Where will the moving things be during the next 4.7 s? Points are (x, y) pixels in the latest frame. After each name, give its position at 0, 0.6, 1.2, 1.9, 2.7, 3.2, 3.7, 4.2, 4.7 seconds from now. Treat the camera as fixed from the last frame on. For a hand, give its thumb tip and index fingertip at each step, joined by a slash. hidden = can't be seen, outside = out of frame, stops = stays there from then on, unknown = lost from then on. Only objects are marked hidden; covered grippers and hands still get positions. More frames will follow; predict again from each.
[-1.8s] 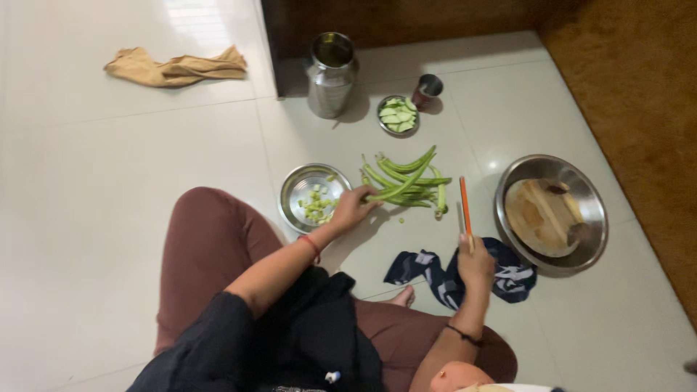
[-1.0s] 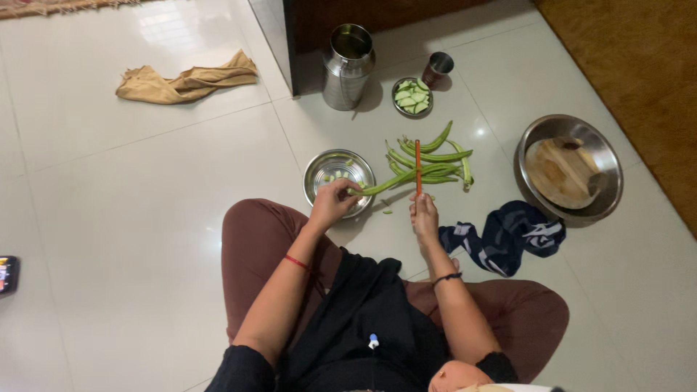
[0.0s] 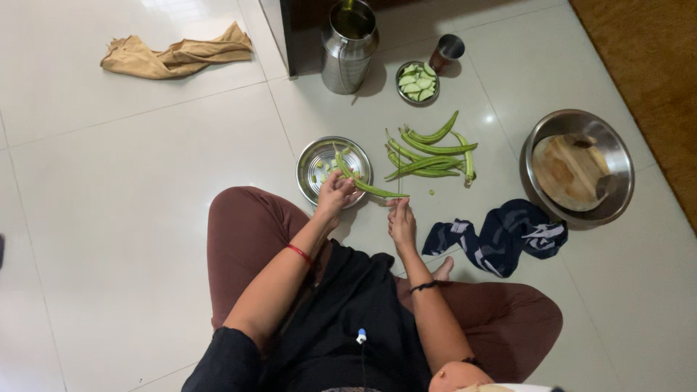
orange knife: (400, 187) (397, 191) (402, 195) (391, 179) (391, 178) (390, 184) (406, 195) (367, 166) (359, 145)
green okra pod: (366, 186) (364, 186) (358, 195) (369, 212) (369, 212) (365, 215) (364, 212) (353, 204) (351, 185)
left hand: (351, 180)/(352, 172) (355, 180)/(354, 173) (355, 181)/(354, 164) (384, 200)/(391, 193) (383, 199)/(392, 194) (380, 201)/(388, 194) (373, 192)/(378, 186) (357, 187)/(361, 175) (353, 177)/(359, 156)
right hand: (405, 198)/(388, 206) (398, 196)/(389, 213) (402, 200)/(393, 218) (394, 197)/(391, 199) (392, 197)/(389, 199) (391, 199)/(384, 205) (412, 201)/(402, 221) (376, 184)/(378, 188) (360, 164)/(370, 159)

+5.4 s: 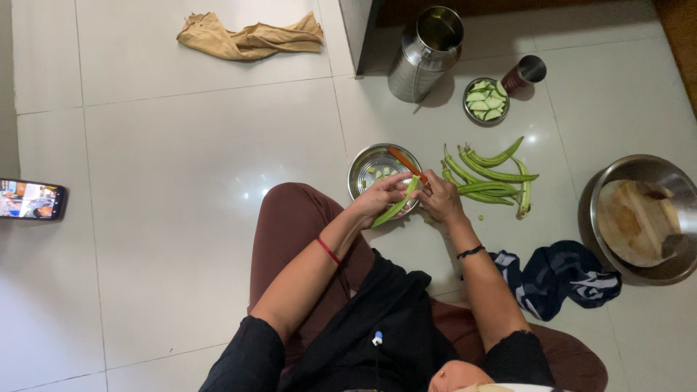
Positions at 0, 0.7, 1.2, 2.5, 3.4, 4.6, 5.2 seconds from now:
orange knife: (412, 169) (412, 173) (415, 170) (407, 182) (398, 181) (400, 192) (388, 212)
green okra pod: (400, 205) (411, 194) (414, 191) (412, 186) (407, 185) (407, 193) (402, 194)
left hand: (403, 197)/(412, 174) (408, 198)/(412, 181) (401, 206)/(405, 193) (402, 197)/(400, 183) (400, 206)/(406, 184) (399, 193)/(414, 191) (400, 189)/(410, 184)
right hand: (409, 194)/(424, 180) (417, 190)/(419, 186) (407, 200)/(423, 190) (401, 207)/(408, 205) (385, 216)/(402, 201) (392, 223)/(397, 225) (396, 234)/(397, 238)

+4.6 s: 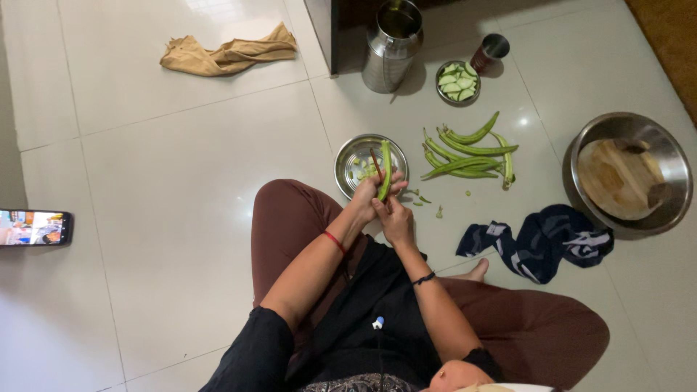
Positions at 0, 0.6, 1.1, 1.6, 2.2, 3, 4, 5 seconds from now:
orange knife: (378, 171) (371, 192) (426, 200) (441, 186) (438, 192) (409, 181) (381, 161) (377, 165)
green okra pod: (387, 172) (382, 174) (397, 190) (409, 192) (408, 192) (379, 172) (354, 158) (353, 163)
left hand: (381, 174)/(394, 171) (381, 170)/(390, 165) (396, 188)/(408, 181) (402, 189)/(415, 183) (403, 189)/(416, 182) (380, 173)/(381, 162) (351, 156)/(354, 150) (356, 163)/(356, 159)
right hand: (374, 200)/(382, 203) (381, 210)/(384, 216) (404, 206)/(406, 198) (424, 207)/(419, 199) (418, 209)/(418, 200) (387, 201)/(399, 190) (384, 177)/(374, 177) (376, 175)/(368, 187)

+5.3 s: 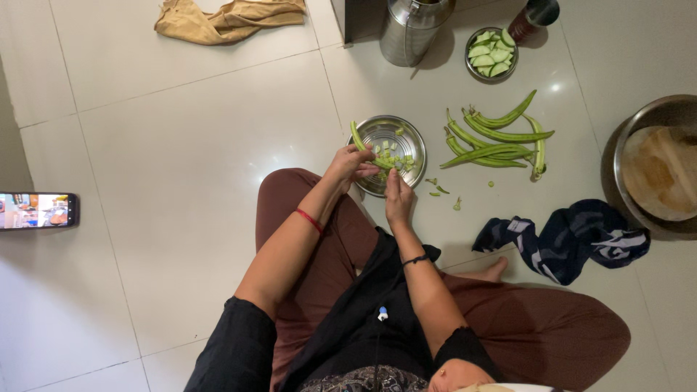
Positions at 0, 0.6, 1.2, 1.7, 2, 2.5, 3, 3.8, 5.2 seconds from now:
orange knife: (396, 157) (396, 155) (397, 157) (397, 151) (399, 155) (393, 156) (399, 150) (395, 149) (436, 158)
green okra pod: (368, 154) (372, 154) (369, 151) (373, 153) (372, 153) (369, 151) (374, 150) (373, 153) (382, 149)
left hand: (372, 154)/(371, 147) (376, 156)/(377, 151) (375, 155)/(374, 149) (378, 154)/(380, 152) (379, 157)/(380, 152) (377, 159)/(377, 151) (381, 156)/(382, 150) (386, 162)/(386, 158) (397, 164)/(391, 146)
right hand: (395, 171)/(385, 184) (393, 170)/(387, 173) (396, 170)/(384, 186) (392, 170)/(388, 171) (393, 170)/(386, 172) (393, 170)/(382, 182) (391, 170)/(383, 173) (394, 168)/(389, 167) (445, 148)/(428, 175)

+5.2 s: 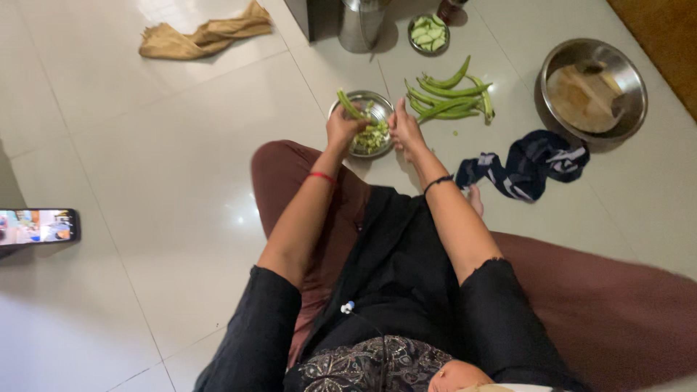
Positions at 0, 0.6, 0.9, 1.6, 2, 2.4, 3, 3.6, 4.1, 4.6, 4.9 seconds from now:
orange knife: (399, 109) (396, 124) (387, 123) (380, 110) (379, 117) (379, 116) (397, 123) (417, 130) (388, 98) stops
green okra pod: (353, 110) (363, 114) (367, 123) (366, 115) (359, 113) (349, 105) (341, 90) (358, 100) (370, 106) stops
left hand: (368, 121)/(360, 108) (371, 117)/(371, 113) (375, 124)/(375, 124) (373, 121)/(371, 119) (371, 121)/(369, 120) (365, 111)/(359, 109) (353, 94)/(344, 86) (364, 102)/(363, 99) (371, 102)/(374, 104) (375, 108)/(375, 106) (377, 111)/(376, 110)
right hand: (404, 98)/(395, 126) (409, 124)/(390, 143) (384, 139)/(381, 139) (382, 124)/(378, 123) (381, 125)/(374, 136) (387, 117)/(382, 139) (369, 158)/(382, 151) (409, 146)/(413, 153) (387, 116)/(380, 120) stops

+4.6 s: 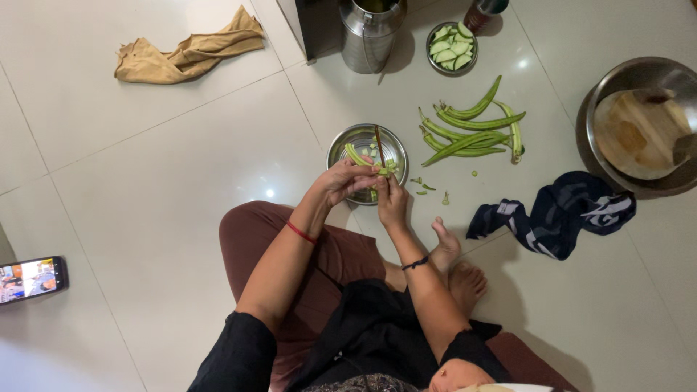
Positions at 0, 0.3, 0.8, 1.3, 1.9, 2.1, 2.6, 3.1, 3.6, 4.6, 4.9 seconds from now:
right hand: (381, 177)/(379, 172) (380, 177)/(381, 175) (379, 177)/(380, 173) (381, 175)/(376, 171) (382, 173)/(373, 186) (381, 173)/(375, 178) (385, 172)/(381, 171) (383, 174)/(374, 182) (387, 169)/(380, 189) (386, 167)/(375, 171) (385, 167)/(371, 169)

